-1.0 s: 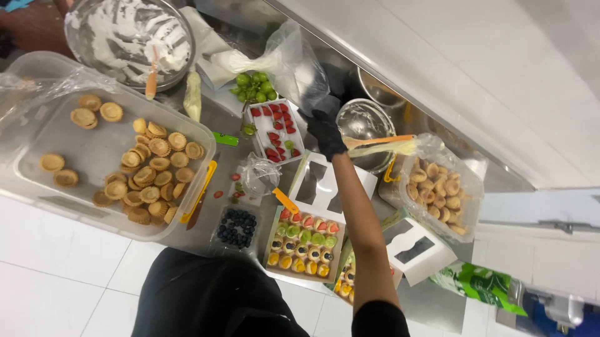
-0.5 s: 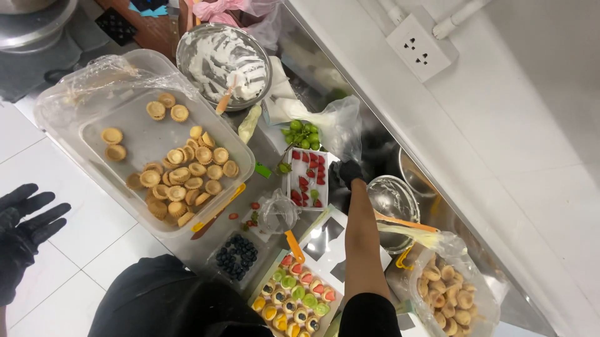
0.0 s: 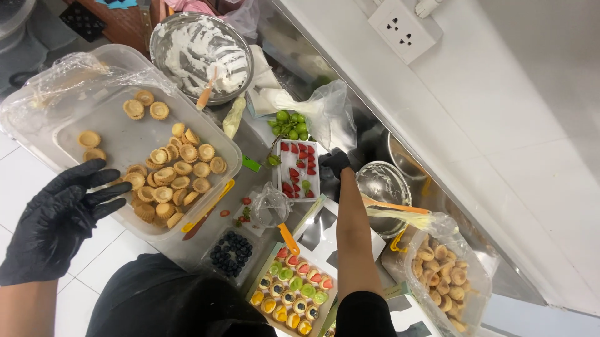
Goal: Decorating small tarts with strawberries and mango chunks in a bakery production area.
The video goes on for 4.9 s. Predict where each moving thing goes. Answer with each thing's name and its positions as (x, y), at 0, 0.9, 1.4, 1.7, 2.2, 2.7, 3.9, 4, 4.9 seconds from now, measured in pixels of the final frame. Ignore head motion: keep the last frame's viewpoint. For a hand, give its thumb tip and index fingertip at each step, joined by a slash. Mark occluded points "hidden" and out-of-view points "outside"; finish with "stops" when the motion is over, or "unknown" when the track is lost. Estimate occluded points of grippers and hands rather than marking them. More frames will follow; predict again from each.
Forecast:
grey cleaning cloth: (327, 167) (308, 168) (280, 135) (288, 126) (279, 130) (279, 130) hidden hidden hidden
windowed box of fruit tarts: (293, 286) (293, 286) (293, 286) (293, 286) (300, 272) (322, 253) (307, 231) stops
windowed box of fruit tarts: (398, 320) (398, 320) (398, 320) (398, 320) (398, 320) (398, 320) outside outside outside
left hand: (78, 184)/(99, 164) (264, 157)/(281, 153) (273, 125)/(277, 132) (306, 152)/(308, 141) (364, 204)/(352, 186) (371, 246)/(367, 232) (417, 266)/(409, 277) (420, 274)/(412, 293) outside/(341, 318)
right hand: (320, 160)/(325, 157) (302, 164)/(317, 148) (279, 168)/(288, 150) (398, 273)/(404, 257) (305, 324)/(293, 314) (321, 302)/(313, 291) outside outside outside

